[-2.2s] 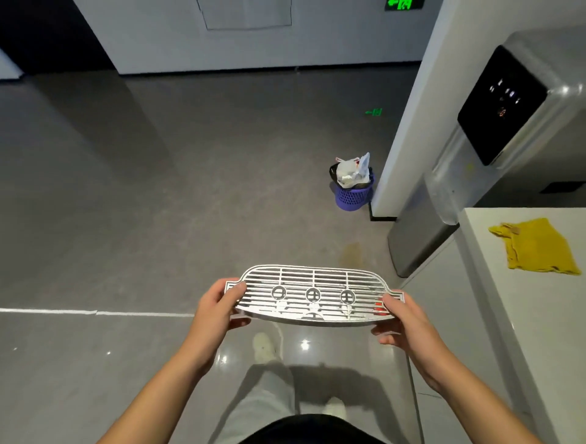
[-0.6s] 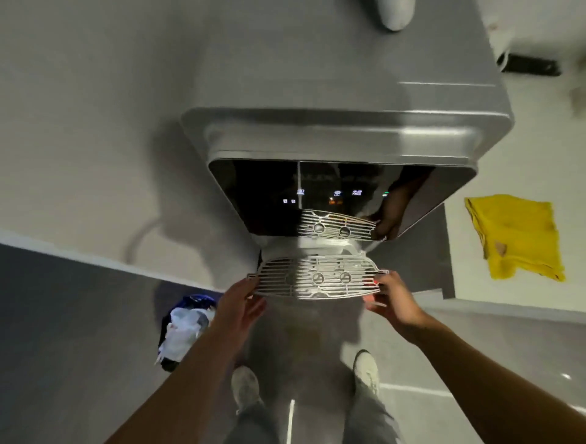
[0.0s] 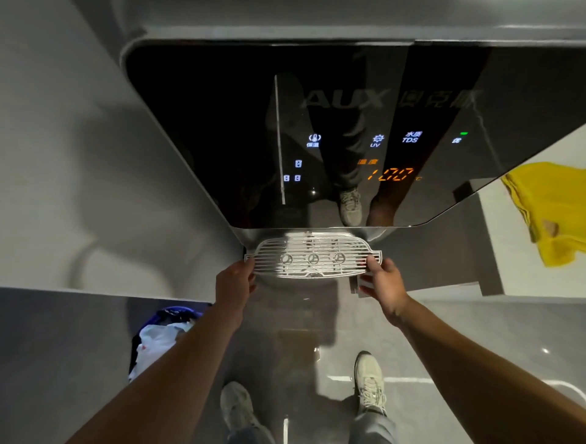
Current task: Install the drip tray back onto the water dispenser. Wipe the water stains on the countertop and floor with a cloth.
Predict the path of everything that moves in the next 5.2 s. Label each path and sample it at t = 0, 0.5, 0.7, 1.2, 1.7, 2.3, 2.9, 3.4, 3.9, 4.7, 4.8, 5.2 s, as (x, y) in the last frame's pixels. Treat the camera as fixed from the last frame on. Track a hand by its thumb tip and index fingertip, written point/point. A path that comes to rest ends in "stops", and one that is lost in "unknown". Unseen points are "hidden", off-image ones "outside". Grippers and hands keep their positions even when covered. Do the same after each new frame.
yellow cloth: (552, 209) (552, 209) (552, 209) (552, 209) (548, 203) outside outside outside outside outside outside outside
left hand: (251, 260)/(258, 265) (249, 249)/(253, 257) (250, 249)/(253, 258) (268, 284)/(267, 286) (415, 305)/(402, 283) outside outside outside outside outside outside outside
right hand: (369, 258)/(364, 259) (369, 248)/(365, 250) (369, 247)/(365, 250) (391, 300)/(387, 302) (537, 211)/(555, 206) outside outside outside outside outside outside outside

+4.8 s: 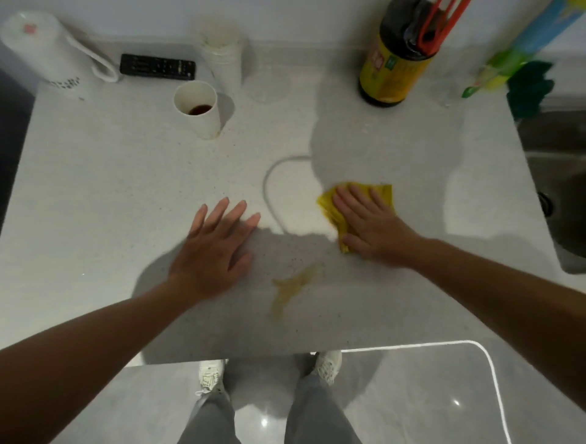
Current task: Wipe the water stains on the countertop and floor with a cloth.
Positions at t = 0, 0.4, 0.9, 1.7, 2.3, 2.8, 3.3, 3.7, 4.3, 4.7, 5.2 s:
yellow cloth: (357, 211) (331, 276) (329, 178) (306, 232) (304, 309) (302, 143) (224, 313) outside outside outside (105, 417)
left hand: (249, 252)/(253, 214) (245, 247)/(251, 216) (242, 246)/(253, 215) (170, 291)/(176, 251) (168, 291)/(173, 253) (170, 287)/(176, 248) (140, 302)/(155, 280) (35, 434)/(33, 437) outside outside (59, 387)/(64, 376)
right hand: (344, 234)/(339, 198) (306, 287)/(319, 250) (314, 194)/(311, 166) (277, 235)/(299, 205) (276, 328)/(292, 286) (278, 149)/(292, 121) (209, 323)/(220, 306) outside outside outside (106, 398)/(104, 408)

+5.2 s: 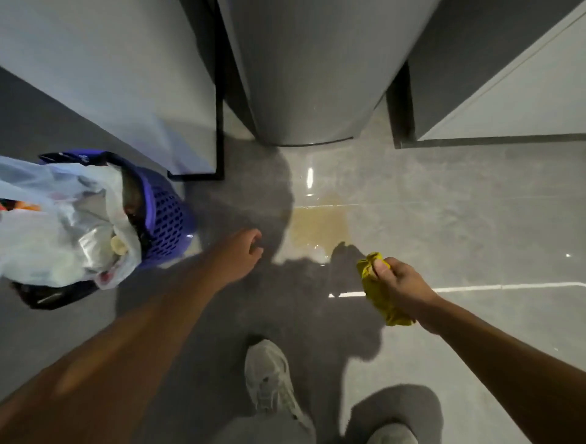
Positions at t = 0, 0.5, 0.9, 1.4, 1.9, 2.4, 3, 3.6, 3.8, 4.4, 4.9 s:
yellow cloth: (382, 291) (360, 254) (367, 231) (346, 231) (326, 220) (364, 219) (309, 183) (359, 188) (312, 168) (333, 175) (341, 255)
left hand: (259, 249)/(258, 237) (266, 237)/(262, 216) (265, 236)/(264, 213) (264, 236)/(263, 212) (265, 237)/(263, 212) (265, 237)/(263, 211) (262, 234)/(255, 210) (263, 234)/(257, 211) (263, 234)/(257, 212) (258, 265)/(236, 229) (259, 267)/(239, 225)
right hand: (375, 260)/(373, 278) (349, 264)/(351, 258) (356, 235)/(365, 216) (336, 244)/(337, 220) (308, 228)/(324, 208) (350, 235)/(359, 211) (295, 196)/(302, 171) (344, 196)/(358, 175) (297, 182)/(304, 157) (318, 188)/(325, 163) (330, 276)/(329, 249)

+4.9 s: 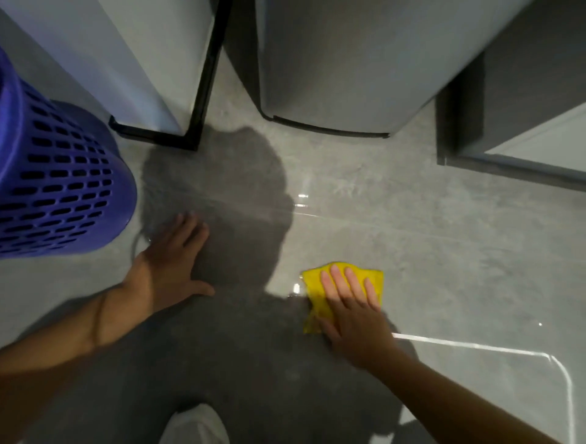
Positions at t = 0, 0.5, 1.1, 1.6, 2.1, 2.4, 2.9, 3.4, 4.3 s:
yellow cloth: (342, 293) (308, 185) (424, 261) (279, 261) outside hidden hidden hidden hidden
left hand: (220, 290)/(204, 220) (219, 291)/(204, 219) (217, 300)/(207, 222) (211, 304)/(205, 225) outside/(227, 386) unknown
right hand: (322, 321)/(327, 281) (281, 197)/(299, 167) (397, 269)/(421, 247) (270, 277)/(271, 257) outside unknown

